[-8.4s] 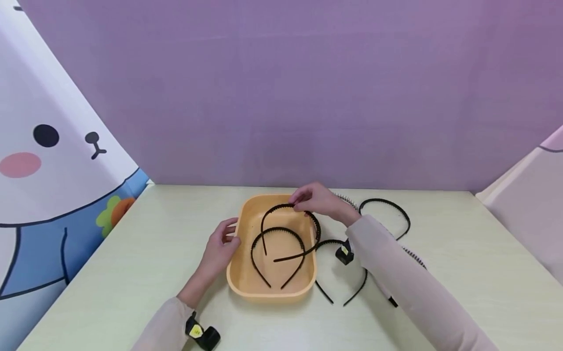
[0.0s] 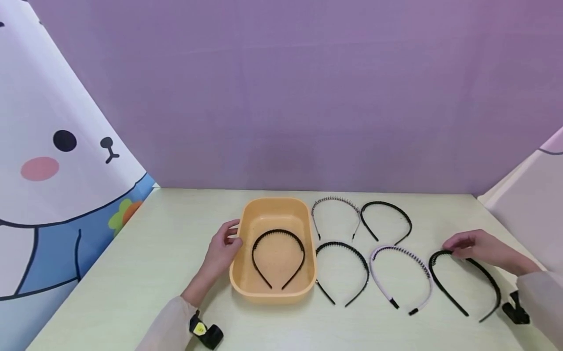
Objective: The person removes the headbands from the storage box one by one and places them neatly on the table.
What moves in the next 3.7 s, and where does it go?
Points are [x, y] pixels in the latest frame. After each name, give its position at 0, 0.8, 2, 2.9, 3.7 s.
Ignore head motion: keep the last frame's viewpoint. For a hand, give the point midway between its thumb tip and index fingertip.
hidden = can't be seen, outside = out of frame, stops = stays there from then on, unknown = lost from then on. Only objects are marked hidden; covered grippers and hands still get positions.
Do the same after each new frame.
right hand: [447, 253] [448, 247] [428, 228] [397, 231] [367, 229]

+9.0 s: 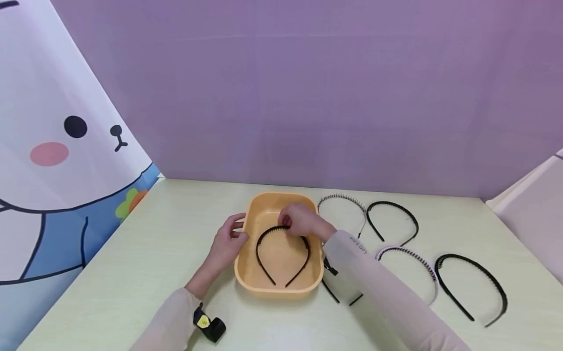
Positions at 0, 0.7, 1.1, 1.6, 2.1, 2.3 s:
thin black toothed headband: [283, 253] [284, 254] [282, 250] [276, 242] [278, 234] [280, 231]
right hand: [282, 229] [286, 227] [282, 223] [278, 215] [284, 208] [287, 206]

